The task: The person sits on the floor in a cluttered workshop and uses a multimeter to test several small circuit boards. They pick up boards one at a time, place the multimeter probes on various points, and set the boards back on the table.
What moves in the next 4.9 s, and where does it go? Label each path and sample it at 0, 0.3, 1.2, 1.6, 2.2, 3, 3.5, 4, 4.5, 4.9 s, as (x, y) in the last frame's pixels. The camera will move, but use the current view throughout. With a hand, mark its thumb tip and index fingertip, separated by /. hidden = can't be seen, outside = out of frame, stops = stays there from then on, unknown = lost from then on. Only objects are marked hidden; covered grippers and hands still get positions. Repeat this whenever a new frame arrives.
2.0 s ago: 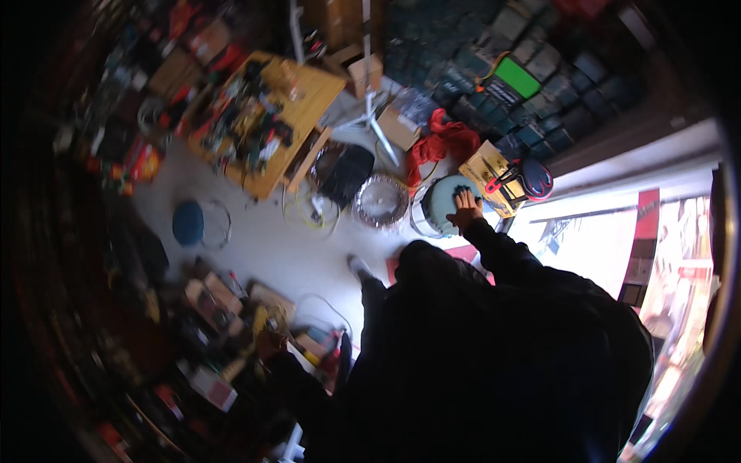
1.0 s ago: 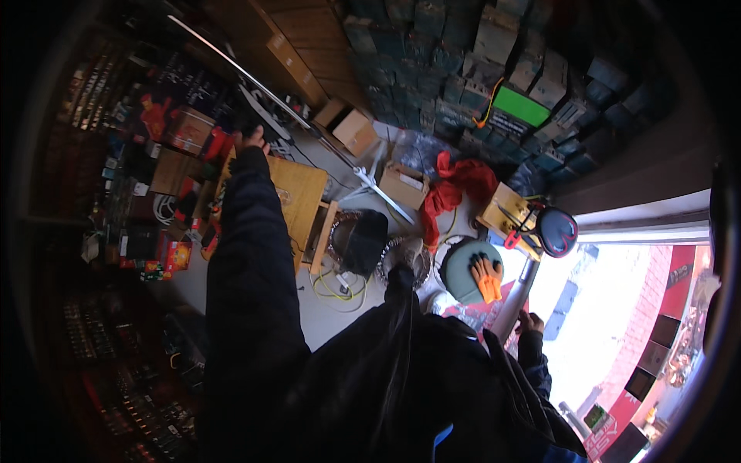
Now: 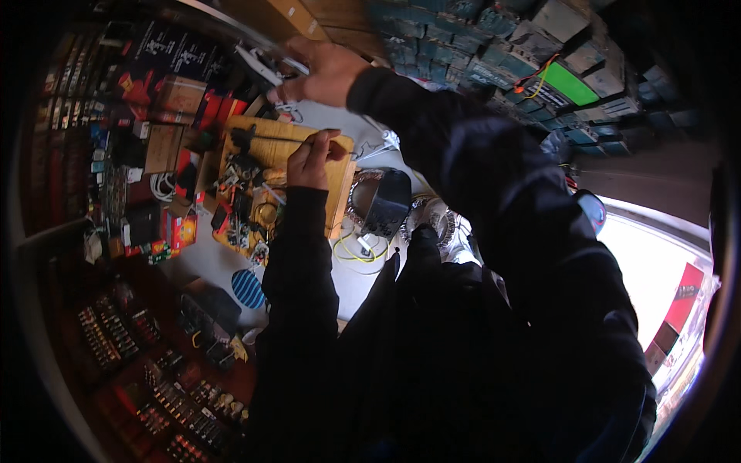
chrome tripod lamp stand: (257, 38) (352, 106) (316, 71) (372, 104) (372, 104) (365, 153) (288, 37) (299, 54) (372, 103) (372, 103)
black power cord with plug: (295, 141) (253, 128) (256, 176) (280, 226) (287, 236) (286, 228) (262, 126) (281, 158) (398, 223) outside
left hand: (319, 133)/(335, 135) (260, 117)/(281, 113) unknown
right hand: (279, 91)/(290, 43) (273, 56)/(287, 68) (321, 131)/(327, 89) (268, 227)/(291, 228) (270, 239)/(273, 225) (265, 225)/(260, 155) (303, 56)/(318, 45) (310, 70)/(321, 54) (423, 227)/(419, 256) (521, 236)/(515, 241)

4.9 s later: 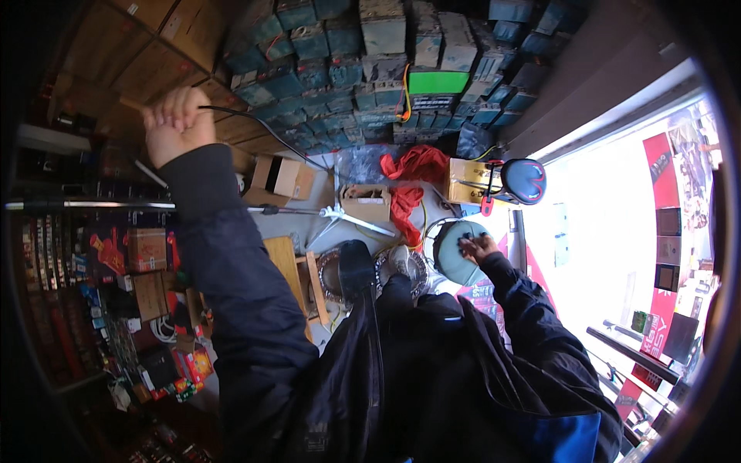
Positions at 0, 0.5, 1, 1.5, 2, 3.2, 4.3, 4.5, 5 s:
black power cord with plug: (243, 115) (429, 230) (411, 249) (355, 280) (368, 221) (364, 165) (357, 166) (369, 161) (263, 206)
orange connector with red and yellow wires: (405, 116) (405, 116) (405, 116) (402, 111) (398, 145) (386, 142) (386, 141) (398, 139) (383, 143)
left hand: (147, 100)/(161, 125) (434, 231)/(435, 226) (413, 266)/(416, 267) (357, 268)/(377, 273) (344, 206)/(344, 197) (363, 145)/(363, 140) (376, 146)/(371, 132) (386, 154)/(380, 148) (376, 306)/(373, 307)
right hand: (461, 242)/(462, 249) (443, 216)/(438, 213) (385, 190)/(378, 185) (404, 95)/(402, 94) (399, 141)/(397, 138) (395, 133)/(392, 128) (385, 135)/(385, 133) (401, 138)/(398, 134) (413, 155)/(408, 159)

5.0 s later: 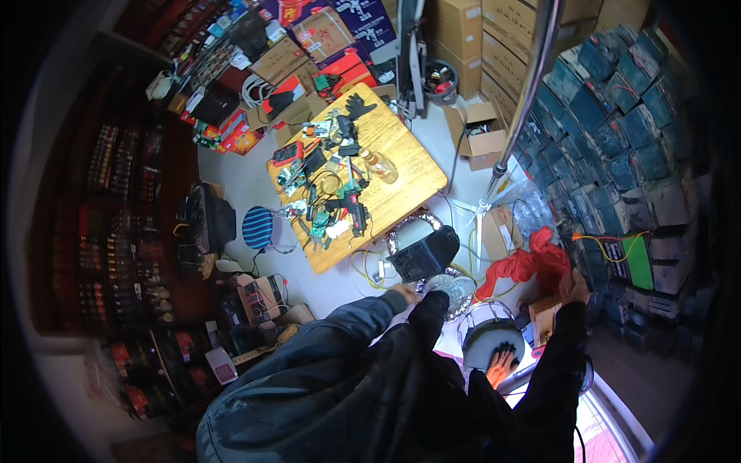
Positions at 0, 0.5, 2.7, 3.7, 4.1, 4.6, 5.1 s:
left hand: (418, 299)/(414, 295) (367, 259)/(369, 265) (301, 319)/(306, 319) (227, 265)/(224, 275) (219, 221)/(212, 230) (241, 195)/(231, 197) (244, 181)/(238, 179)
right hand: (577, 272)/(572, 269) (586, 245)/(590, 233) unknown

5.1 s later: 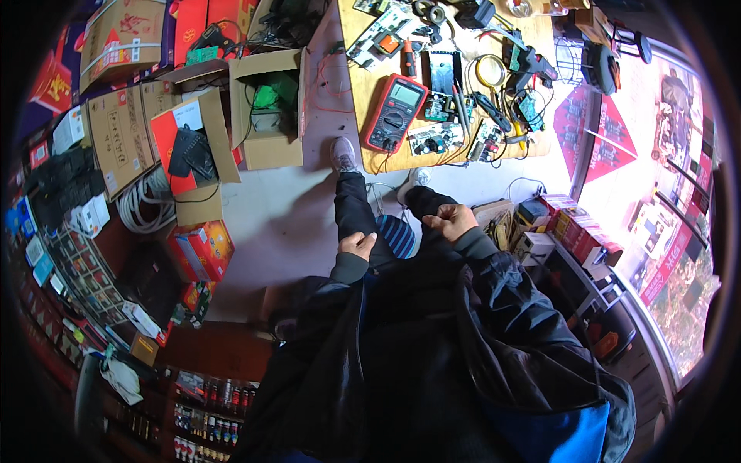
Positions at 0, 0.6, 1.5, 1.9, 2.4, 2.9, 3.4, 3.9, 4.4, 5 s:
left hand: (373, 233)/(361, 248) (348, 231)/(333, 237) (340, 169)/(328, 177) (350, 164)/(338, 172) (344, 176)/(330, 184) (271, 359)/(261, 362) (324, 237)/(305, 237) (302, 271)/(273, 283) (340, 158)/(346, 149) (378, 93)/(373, 94)
right hand: (428, 218)/(441, 225) (390, 230)/(400, 245) (355, 192)/(366, 199) (396, 228)/(391, 217) (420, 354)/(435, 350) (421, 364)/(436, 363) (447, 305)/(464, 295) (458, 303)/(477, 293) (493, 234)/(492, 230) (464, 118)/(476, 113)

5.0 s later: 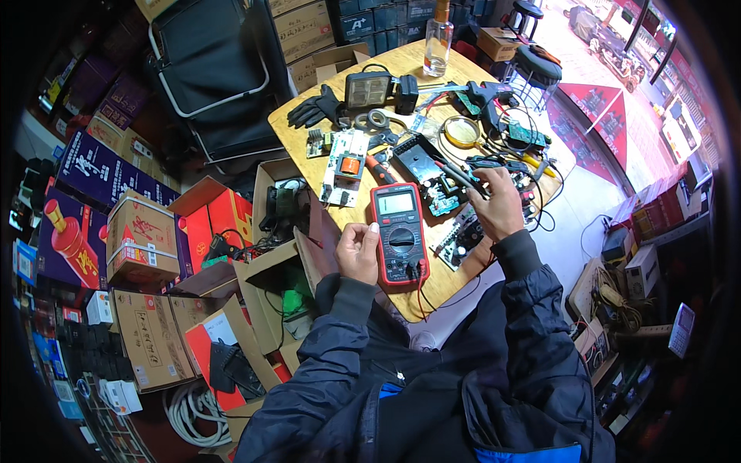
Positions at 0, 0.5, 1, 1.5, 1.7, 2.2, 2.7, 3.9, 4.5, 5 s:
pair of multimeter probes: (461, 177) (480, 187) (440, 273) (435, 292) (436, 305) (434, 318) (479, 290) (451, 281) stops
small beige circuit board: (318, 144) (318, 144) (318, 144) (318, 144) (318, 144) (318, 144) (318, 144) (322, 111) (357, 165) (385, 199)
left hand: (374, 227)/(371, 233) (375, 228)/(372, 234) (404, 261)/(411, 256) (428, 279)/(440, 278) (420, 273)/(434, 279) (424, 281)/(436, 288) (335, 214)/(343, 216) (312, 130)/(305, 113) (341, 188)/(343, 163) (374, 221)/(375, 197)
right hand: (473, 190)/(479, 175) (491, 207)/(494, 193) (448, 298)/(460, 282) (451, 301)/(455, 290) (457, 305)/(456, 281) (436, 325)/(427, 308) (476, 292)/(482, 279) (471, 274)/(465, 267) stops

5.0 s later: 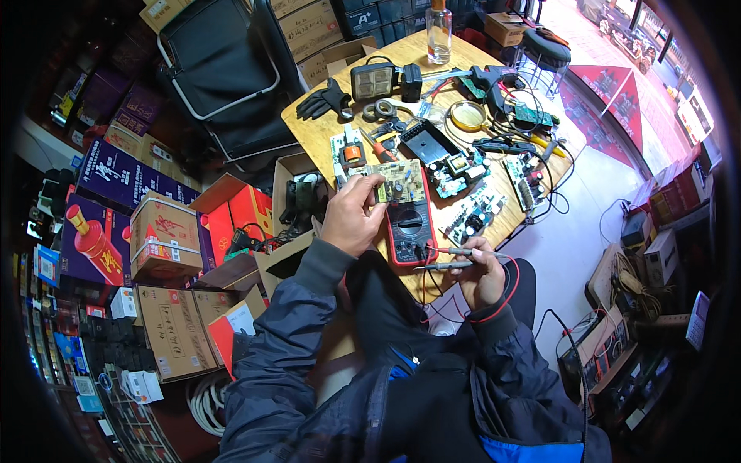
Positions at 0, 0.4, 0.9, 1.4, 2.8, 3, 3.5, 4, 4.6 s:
small beige circuit board: (391, 183) (396, 184) (400, 185) (403, 184) (402, 189) (402, 190) (394, 192) (370, 208) (367, 211)
left hand: (382, 204)/(382, 182) (389, 207)/(388, 184) (393, 207)/(392, 183) (395, 207)/(401, 184) (371, 199)/(371, 187) (370, 201)/(369, 187) (356, 213)/(354, 196) (337, 231)/(335, 216) (335, 234)/(331, 217)

